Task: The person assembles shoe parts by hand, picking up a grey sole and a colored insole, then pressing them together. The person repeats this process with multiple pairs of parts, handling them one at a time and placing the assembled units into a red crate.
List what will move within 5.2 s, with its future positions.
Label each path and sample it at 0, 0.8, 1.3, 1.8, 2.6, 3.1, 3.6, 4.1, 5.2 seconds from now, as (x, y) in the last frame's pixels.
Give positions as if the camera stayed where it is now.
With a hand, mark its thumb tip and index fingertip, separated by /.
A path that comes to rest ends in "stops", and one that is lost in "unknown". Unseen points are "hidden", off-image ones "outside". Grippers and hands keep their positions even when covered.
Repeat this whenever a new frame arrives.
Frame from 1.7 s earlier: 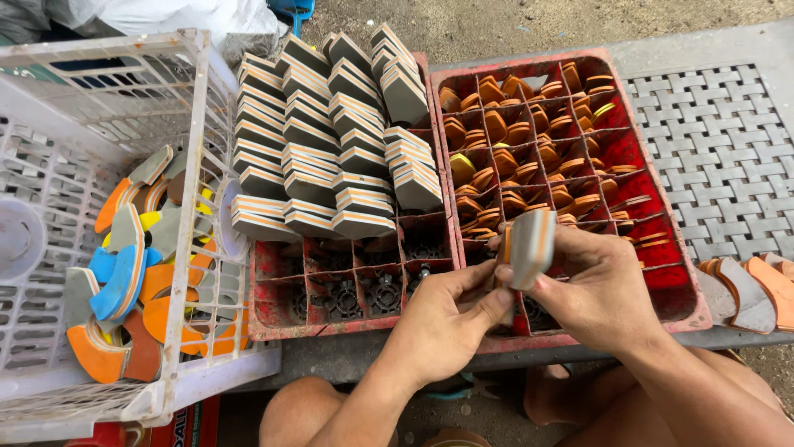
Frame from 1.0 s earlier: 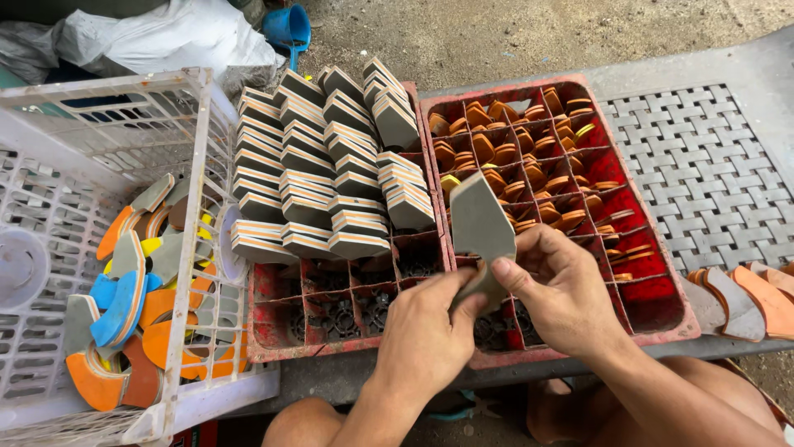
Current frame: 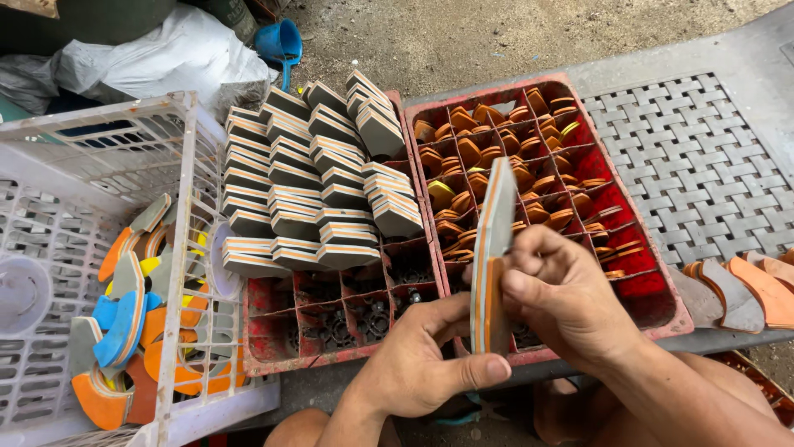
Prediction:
grey layered foam cutout with brown grip: (493, 258) (529, 245) (542, 252) (536, 250) (483, 327) (470, 324) (490, 299) (406, 253) (441, 266)
left hand: (504, 374)/(510, 323) (482, 310)/(495, 298) (500, 314)/(511, 308) (482, 304)/(510, 300) (427, 271)/(467, 287) (424, 263)/(473, 295) (475, 308)/(495, 293) (426, 282)/(435, 253) (457, 301)/(465, 278)
right hand: (515, 272)/(528, 262) (521, 280)/(502, 229) (522, 270)/(501, 249) (519, 277)/(495, 254) (459, 344)/(444, 290) (454, 329)/(451, 287) (483, 319)/(475, 278) (567, 262)/(569, 251) (508, 292)/(503, 257)

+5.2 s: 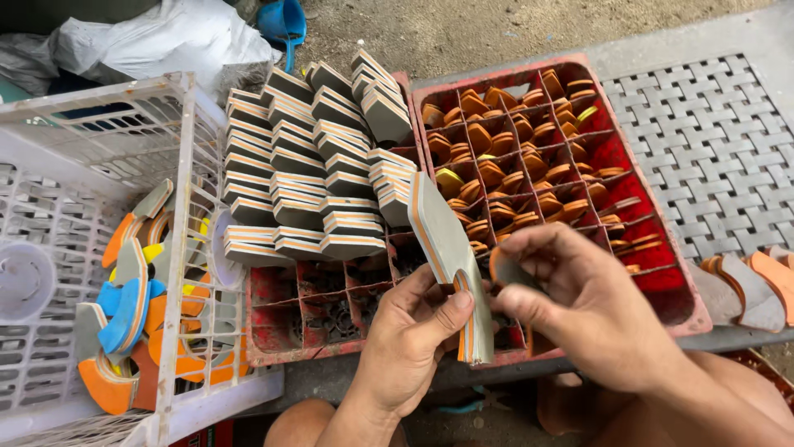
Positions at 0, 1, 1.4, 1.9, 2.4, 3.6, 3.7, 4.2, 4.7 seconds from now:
grey layered foam cutout with brown grip: (452, 258) (471, 271) (475, 266) (466, 263) (459, 259) (485, 275) (483, 273) (492, 269) (501, 264)
brown and orange curved foam piece: (515, 283) (495, 311) (497, 312) (490, 309) (485, 301) (499, 333) (498, 334) (499, 337) (504, 338)
left hand: (467, 295)/(476, 271) (480, 305)/(481, 267) (484, 305)/(483, 267) (490, 312)/(485, 258) (484, 308)/(483, 259) (498, 318)/(462, 240) (497, 317)/(460, 240) (496, 317)/(456, 241) (504, 319)/(484, 268)
right hand: (521, 286)/(516, 250) (496, 298)/(493, 264) (498, 294)/(494, 261) (502, 345)/(493, 230) (492, 368)/(479, 233) (496, 295)/(487, 270) (496, 296)/(486, 270) (491, 293)/(478, 268) (496, 288)/(485, 265)

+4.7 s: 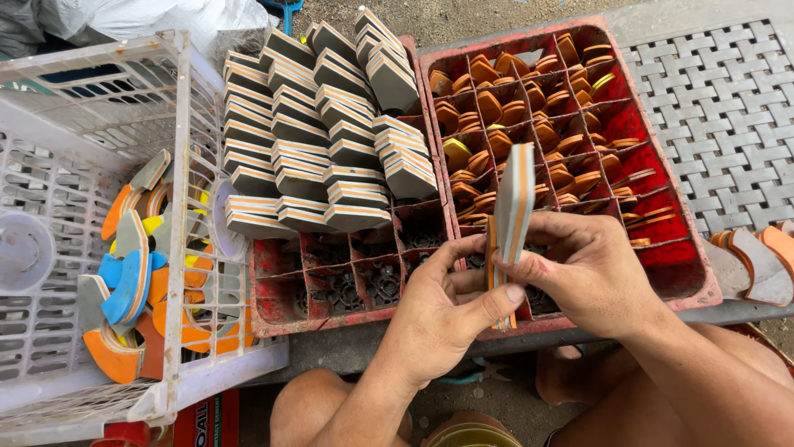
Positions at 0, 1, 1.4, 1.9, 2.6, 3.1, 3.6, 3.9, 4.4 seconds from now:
grey layered foam cutout with brown grip: (511, 236) (526, 282) (535, 276) (534, 290) (520, 262) (502, 206) (513, 210) (507, 214) (477, 204)
brown and orange curved foam piece: (512, 310) (523, 350) (530, 351) (526, 364) (522, 334) (526, 298) (530, 258) (530, 258) hidden
left hand: (514, 290)/(493, 241) (479, 263)/(524, 281) (481, 264)/(530, 299) (484, 278)/(527, 291) (450, 263)/(499, 250) (448, 262)/(460, 258) (526, 318)/(494, 249) (527, 314)/(504, 257) (514, 287)/(483, 241)
right hand: (506, 260)/(493, 238) (597, 259)/(500, 258) (614, 251)/(505, 263) (590, 285)/(498, 276) (583, 233)/(489, 232) (487, 279)/(479, 258) (526, 266)/(487, 236) (528, 268)/(485, 249) (504, 262)/(490, 225)

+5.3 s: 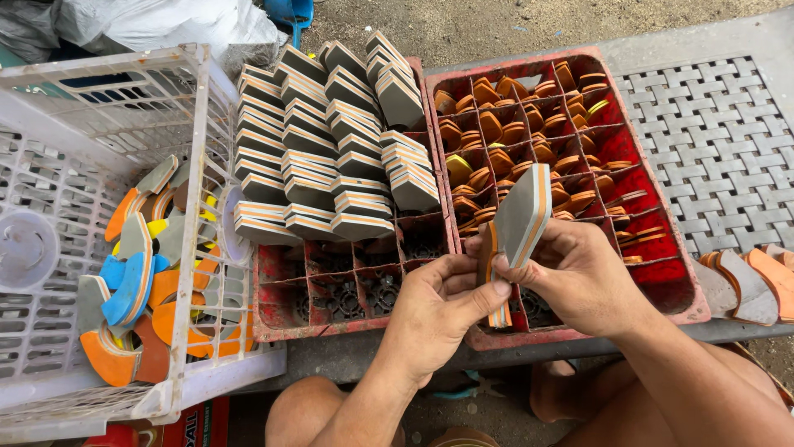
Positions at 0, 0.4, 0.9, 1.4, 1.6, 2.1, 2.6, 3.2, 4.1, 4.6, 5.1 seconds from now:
grey layered foam cutout with brown grip: (515, 238) (513, 243) (529, 234) (564, 226) (540, 214) (103, 288) (199, 296) stops
grey layered foam cutout: (362, 227) (362, 227) (362, 227) (362, 227) (362, 227) (362, 227) (362, 227) (356, 237) (542, 286) (494, 270) (488, 267)
left hand: (503, 286)/(498, 269) (507, 295)/(509, 274) (513, 282)/(498, 265) (517, 301)/(521, 286) (460, 299)/(464, 276) (47, 306)/(41, 314) (118, 309)/(116, 293) (339, 234)/(323, 230) (532, 317)/(527, 284) (498, 300)/(496, 276) (494, 293)/(498, 276)
right hand: (498, 263)/(486, 243) (495, 270)/(484, 253) (492, 255)/(500, 259) (527, 243)/(505, 229) (545, 237)/(522, 199) (557, 221)/(570, 208) (608, 204)/(617, 205) (571, 213)/(586, 209) (567, 318)/(540, 236) (677, 232)/(669, 225) (683, 233)/(675, 226)

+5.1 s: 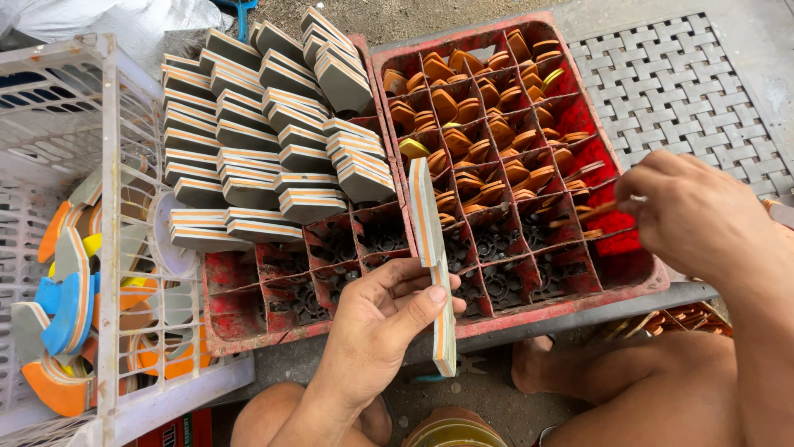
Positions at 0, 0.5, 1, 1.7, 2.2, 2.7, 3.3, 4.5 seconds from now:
grey layered foam cutout: (434, 261) (425, 269) (425, 261) (481, 236) (487, 230) (476, 224) (456, 219) (465, 225)
orange and brown curved foam piece: hidden (540, 257) (426, 290) (435, 260) (430, 267) (432, 262) (437, 267) (437, 260)
left hand: (438, 290)/(446, 269) (433, 292)/(450, 276) (429, 287)/(437, 274) (443, 298)/(428, 269) (441, 298)/(422, 260) (440, 295)/(423, 257) (435, 286)/(429, 256) (440, 294)/(438, 264)
right hand: (636, 204)/(628, 197) (554, 214)/(555, 200) (435, 322)/(422, 248) (455, 260)/(449, 252) (441, 256)/(436, 235) (440, 254)/(439, 240) (442, 251)/(441, 231) (441, 257)/(442, 251)

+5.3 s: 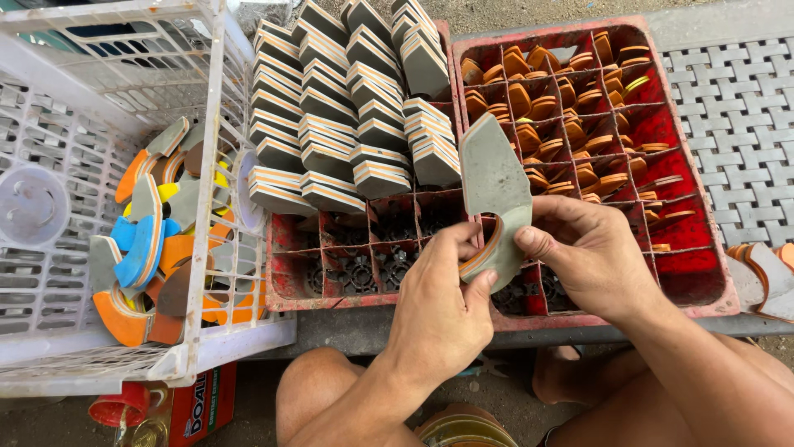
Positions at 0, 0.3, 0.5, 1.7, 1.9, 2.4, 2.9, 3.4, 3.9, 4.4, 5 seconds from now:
grey layered foam cutout: (499, 205) (500, 212) (561, 242) (514, 222) (489, 193) (490, 188) (479, 185) (507, 169) (543, 202) (519, 234) (477, 214)
orange and brown curved foam piece: (481, 248) (481, 253) (524, 268) (499, 275) (477, 241) (475, 244) (487, 234) (498, 225) (511, 244) (499, 254) (484, 264)
left hand: (491, 273)/(476, 223) (493, 277)/(473, 229) (517, 298)/(510, 259) (520, 324)/(523, 264) (499, 294)/(484, 232) (498, 281)/(478, 217) (504, 275)/(476, 216) (538, 260)/(512, 249) (530, 264)/(511, 228) (519, 272)/(507, 228) (492, 248)/(491, 220)
right hand: (518, 231)/(511, 210) (517, 237)/(511, 215) (543, 250)/(525, 229) (530, 254)/(475, 244) (512, 242)/(484, 219) (498, 224)/(475, 214) (487, 229)/(479, 208) (525, 218)/(519, 205) (528, 230)/(518, 204) (511, 254)/(499, 216) (688, 218)/(687, 199)

